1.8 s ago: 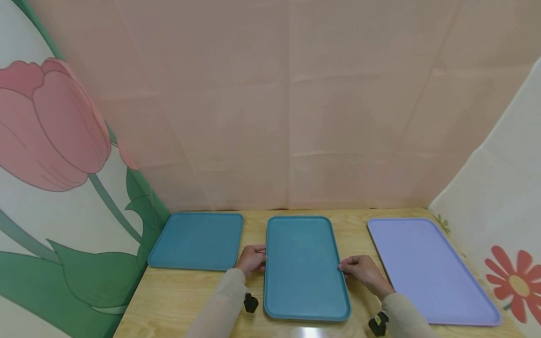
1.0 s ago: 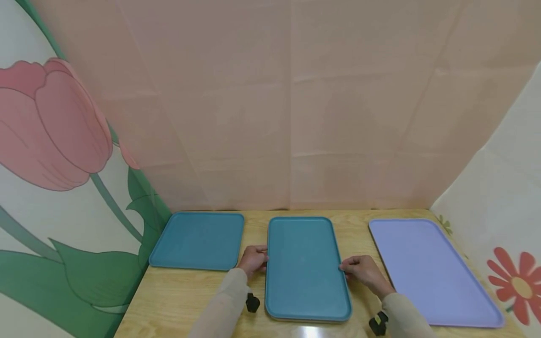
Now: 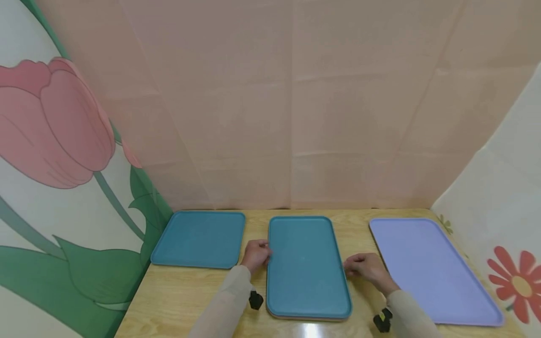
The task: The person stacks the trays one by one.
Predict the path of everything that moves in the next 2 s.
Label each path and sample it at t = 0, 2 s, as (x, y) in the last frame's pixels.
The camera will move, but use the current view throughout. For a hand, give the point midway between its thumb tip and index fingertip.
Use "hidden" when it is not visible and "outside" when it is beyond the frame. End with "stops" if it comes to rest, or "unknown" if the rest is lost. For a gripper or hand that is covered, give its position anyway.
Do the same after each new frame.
left hand: (281, 247) (379, 278)
right hand: (357, 265) (486, 277)

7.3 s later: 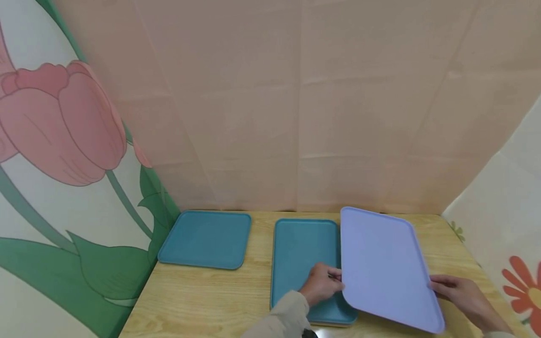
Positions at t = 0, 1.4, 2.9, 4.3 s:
lavender plastic tray: (385, 266) (345, 263) (321, 266) (312, 267)
left hand: (356, 283) (316, 287) (293, 292) (283, 294)
right hand: (437, 283) (398, 271) (370, 272) (360, 275)

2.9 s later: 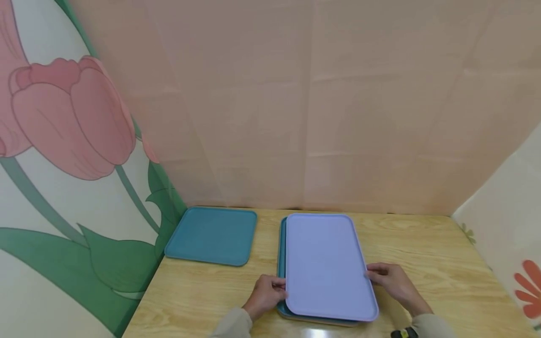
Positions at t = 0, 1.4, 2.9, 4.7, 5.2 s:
lavender plastic tray: (327, 265) (317, 267) (310, 254) stops
left hand: (298, 290) (289, 292) (200, 249) unknown
right hand: (377, 272) (367, 276) (272, 257) (261, 262) (264, 263)

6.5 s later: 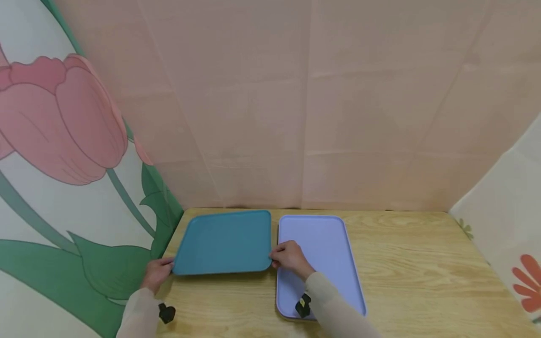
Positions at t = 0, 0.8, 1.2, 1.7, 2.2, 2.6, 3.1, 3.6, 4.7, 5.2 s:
teal plastic tray: (226, 243) (240, 240) (251, 240) (263, 241) (276, 242) (284, 244) (293, 248) (303, 253) (312, 260) (313, 261)
left hand: (182, 261) (196, 259) (208, 256) (219, 254) (231, 251) (239, 250) (247, 249) (255, 251) (264, 256) (265, 267)
right hand: (280, 257) (295, 257) (307, 259) (322, 265) (336, 270) (344, 273) (354, 281) (363, 290) (374, 301) (375, 256)

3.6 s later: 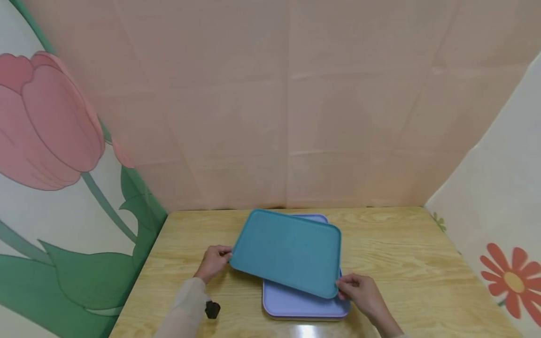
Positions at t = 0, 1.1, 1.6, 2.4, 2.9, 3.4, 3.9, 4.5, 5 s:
teal plastic tray: (289, 252) (298, 258) (299, 259) (297, 260) (296, 260) (297, 259) stops
left hand: (241, 252) (251, 256) (252, 267) (291, 293) (287, 288) (277, 279) (270, 272) (268, 264) (269, 256)
right hand: (347, 284) (358, 295) (358, 251) (326, 226) (327, 226) (332, 230) (338, 240) (343, 250) (347, 258)

